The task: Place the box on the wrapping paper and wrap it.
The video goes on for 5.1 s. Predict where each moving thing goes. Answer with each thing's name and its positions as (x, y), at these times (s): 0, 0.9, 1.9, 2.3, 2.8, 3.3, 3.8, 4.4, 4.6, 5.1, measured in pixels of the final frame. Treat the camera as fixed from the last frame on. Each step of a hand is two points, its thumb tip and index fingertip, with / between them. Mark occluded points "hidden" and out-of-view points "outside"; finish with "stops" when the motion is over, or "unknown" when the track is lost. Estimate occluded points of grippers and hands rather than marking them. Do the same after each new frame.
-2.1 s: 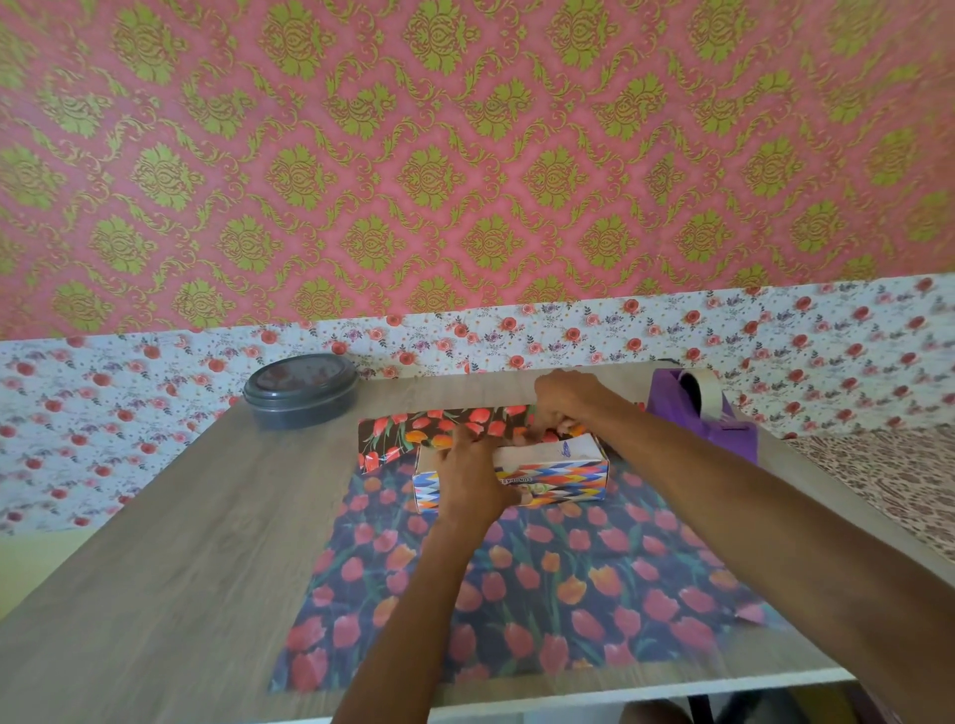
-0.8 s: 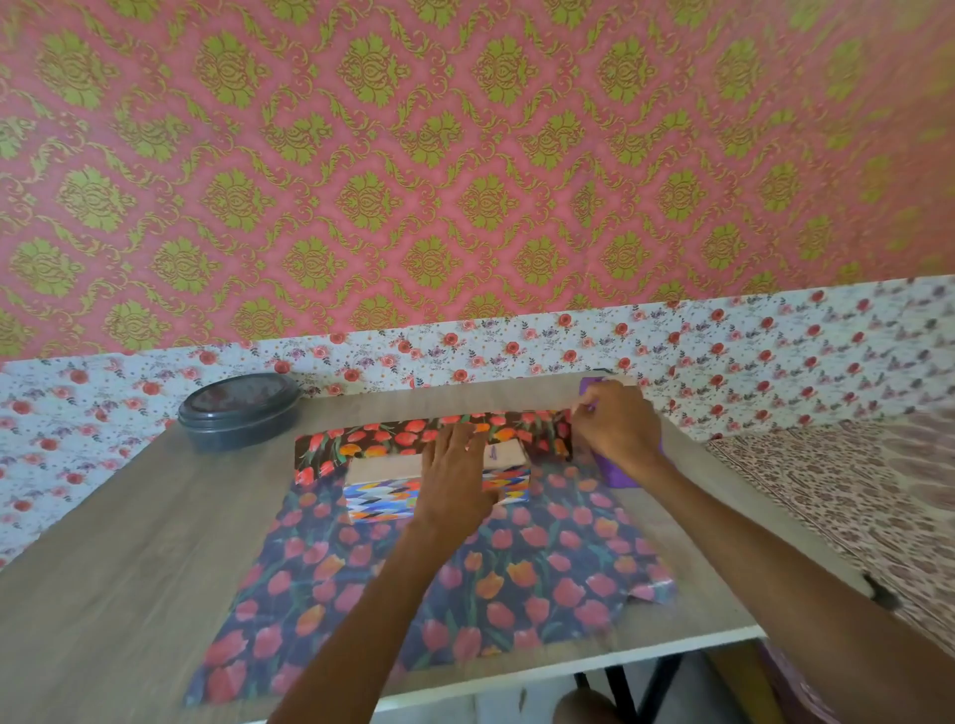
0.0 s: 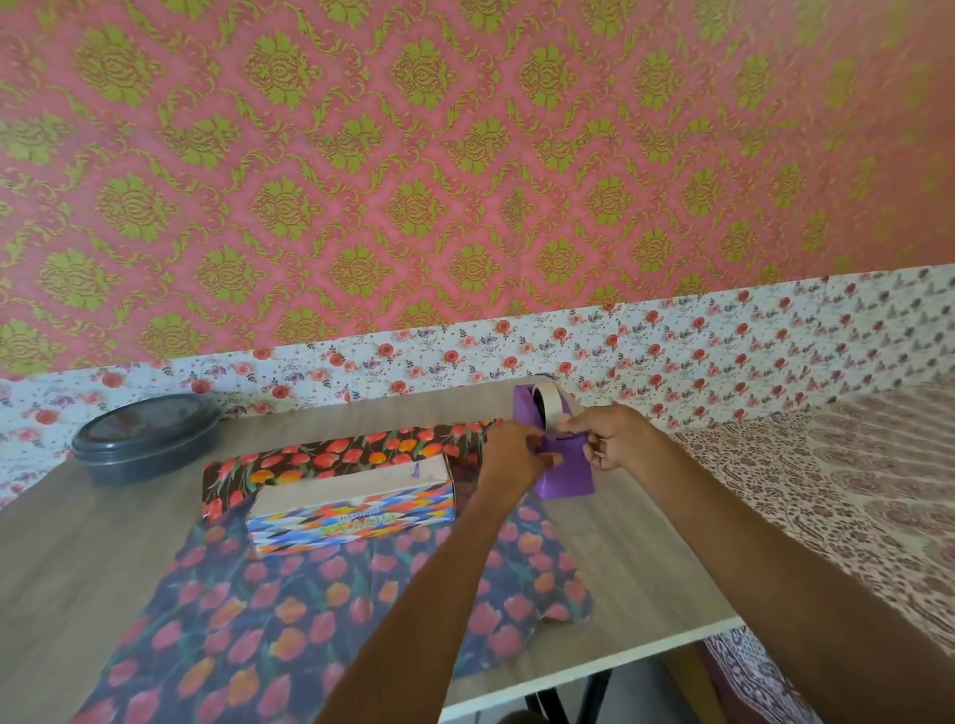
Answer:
left hand: (559, 460)/(537, 461) (542, 460)/(537, 439) (364, 473)/(372, 462) (364, 471)/(372, 470) (366, 473)/(371, 463) (367, 473)/(368, 456) (519, 459)/(512, 449) (561, 455)/(539, 457) (562, 457)/(535, 453) (554, 469)/(541, 464)
right hand: (558, 429)/(568, 430) (571, 463)/(586, 478) (411, 457)/(394, 393) (412, 450)/(384, 385) (411, 453)/(427, 426) (435, 430)/(436, 417) (577, 421)/(584, 432) (560, 425)/(567, 421) (569, 442)/(577, 444) (575, 449)/(592, 459)

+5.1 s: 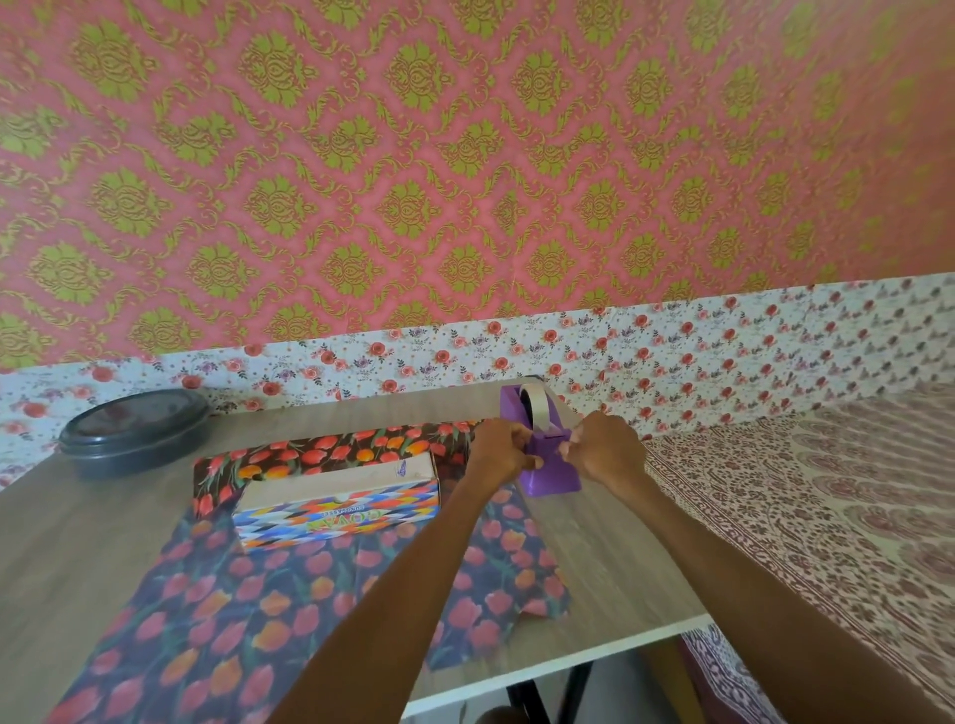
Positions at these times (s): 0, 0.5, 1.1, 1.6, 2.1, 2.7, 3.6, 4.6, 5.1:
left hand: (539, 467)/(526, 462) (455, 429)/(455, 429) (295, 449)/(278, 428) (264, 452)/(237, 439) (249, 458)/(227, 475) (264, 479)/(253, 488) (259, 479)/(246, 482) (285, 463)/(292, 463) (312, 478)/(311, 459)
right hand: (559, 447)/(576, 457) (471, 443)/(468, 444) (335, 445)/(334, 407) (279, 450)/(284, 438) (296, 457)/(324, 426) (287, 474)/(338, 417) (300, 469)/(314, 449) (322, 491)/(329, 473) (355, 520)/(341, 450)

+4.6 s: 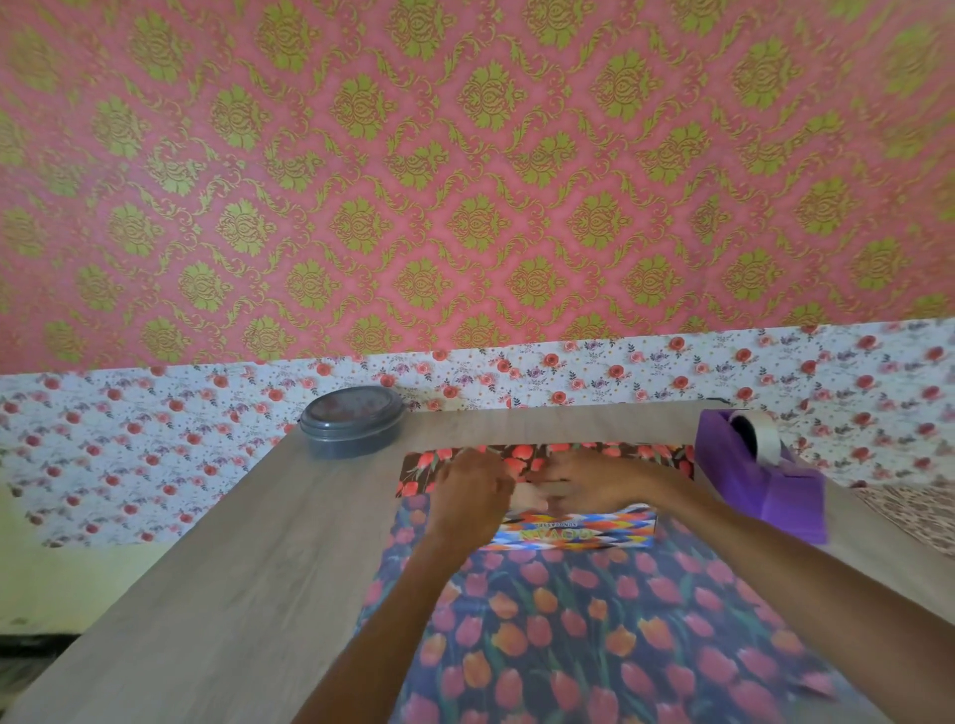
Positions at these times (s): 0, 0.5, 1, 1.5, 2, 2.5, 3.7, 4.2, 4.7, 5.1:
colorful patterned cardboard box: (555, 522) (555, 522) (547, 505) (546, 503) (554, 508) (547, 505) (542, 489) (545, 488) (548, 500) (556, 508)
tulip-print wrapping paper: (555, 585) (555, 585) (550, 568) (548, 563) (552, 563) (550, 565) (548, 544) (548, 535) (546, 531) (555, 539)
left hand: (501, 470)/(502, 471) (530, 489)/(522, 469) (530, 508)/(521, 460) (534, 518)/(524, 461) (518, 544)/(523, 487) (512, 523)/(526, 469) (512, 550)/(539, 532) (512, 525)/(521, 517) (499, 581)/(522, 551) (500, 582)/(522, 558)
right hand: (538, 503)/(534, 485) (565, 537)/(548, 463) (561, 528)/(551, 453) (564, 526)/(555, 453) (572, 500)/(579, 418) (576, 517)/(555, 477) (590, 543)/(567, 489) (603, 540)/(570, 489) (581, 531)/(579, 512) (556, 466)/(546, 399)

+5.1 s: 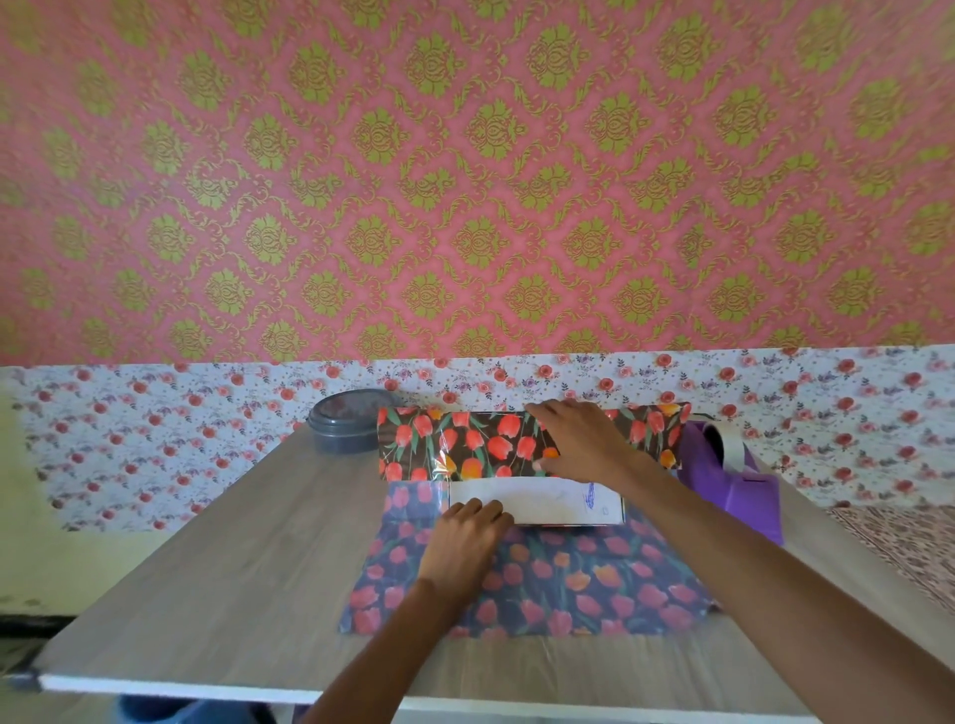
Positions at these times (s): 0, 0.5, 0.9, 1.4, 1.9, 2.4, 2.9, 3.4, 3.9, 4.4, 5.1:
colorful patterned cardboard box: (534, 500) (534, 520) (538, 524) (537, 521) hidden hidden hidden hidden hidden hidden hidden
tulip-print wrapping paper: (534, 531) (529, 492) (537, 490) (542, 497) (541, 508) (538, 507) (532, 508) (534, 502) (542, 513) (545, 521) (541, 513)
left hand: (480, 564)/(501, 543) (501, 460)/(502, 416) (497, 463)/(500, 422) (498, 498)/(502, 458) (511, 533)/(506, 499) (501, 468)/(489, 467) (511, 468)/(496, 458) (514, 463)/(489, 435) (522, 470)/(504, 442) (500, 497)/(513, 442) (492, 556)/(515, 479)
right hand: (535, 461)/(530, 401) (544, 500)/(547, 425) (556, 472)/(548, 413) (566, 515)/(556, 460) (576, 551)/(548, 496) (545, 481)/(556, 467) (542, 465)/(562, 465) (548, 452)/(570, 447) (566, 475)/(591, 446) (579, 508)/(576, 437) (565, 556)/(561, 499)

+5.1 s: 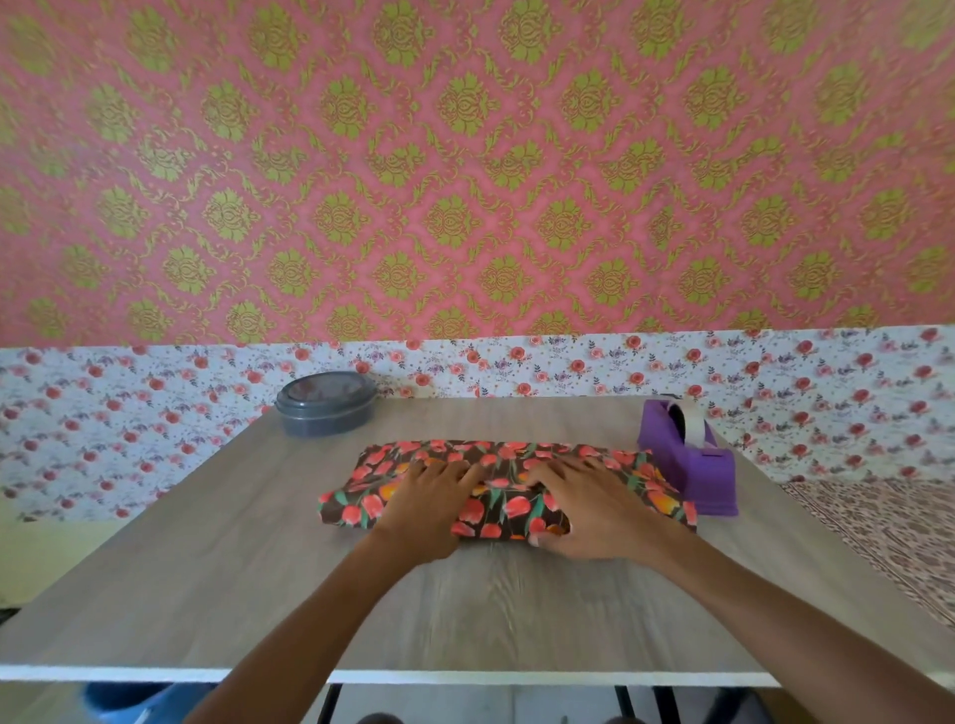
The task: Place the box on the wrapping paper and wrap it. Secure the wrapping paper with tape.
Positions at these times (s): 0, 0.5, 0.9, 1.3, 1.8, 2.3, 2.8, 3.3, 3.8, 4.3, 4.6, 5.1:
tulip-print wrapping paper: (507, 490) (506, 488) (513, 523) (445, 543) (468, 520) (504, 489) (522, 491) (510, 488) (502, 488) (507, 484) (505, 487) (512, 482)
left hand: (460, 532)/(483, 458) (477, 470)/(468, 460) (449, 466)/(466, 434) (461, 461)/(430, 416) (498, 464)/(480, 437) (477, 508)/(477, 471) (499, 505)/(505, 475) (494, 506)/(474, 485) (510, 507)/(522, 478) (513, 503)/(532, 457) (555, 499)/(567, 471) (555, 490)/(575, 458)
right hand: (529, 530)/(527, 476) (532, 466)/(535, 455) (536, 482)/(545, 464) (517, 520)/(513, 484) (530, 521)/(531, 472) (533, 518)/(550, 435) (574, 517)/(572, 461) (574, 522)/(566, 480) (568, 522)/(566, 481) (573, 519)/(575, 486) (579, 510)/(580, 451) (726, 442)/(725, 450)

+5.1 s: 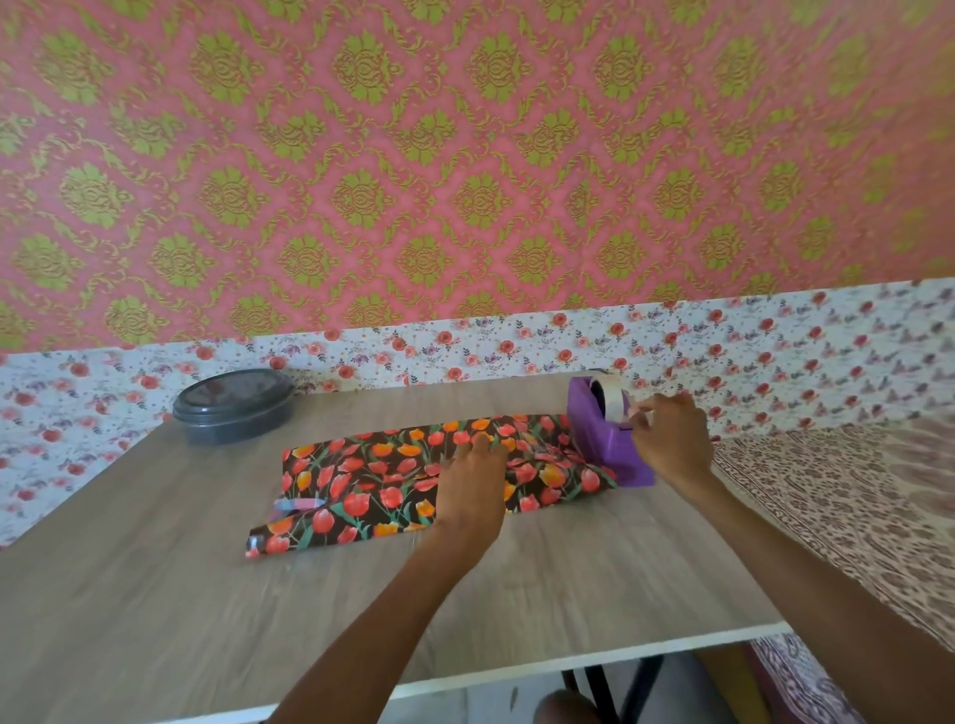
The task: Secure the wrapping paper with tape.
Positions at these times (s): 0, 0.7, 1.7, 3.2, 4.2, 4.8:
left hand: (477, 480)/(498, 445) (487, 473)/(506, 444) (492, 480)/(508, 443) (422, 494)/(408, 475) (434, 490)/(431, 436) (420, 505)/(424, 471)
right hand: (643, 414)/(643, 423) (624, 414)/(622, 411) (642, 457)/(645, 454) (435, 461)/(445, 420) (455, 448)/(452, 433) (506, 471)/(505, 455)

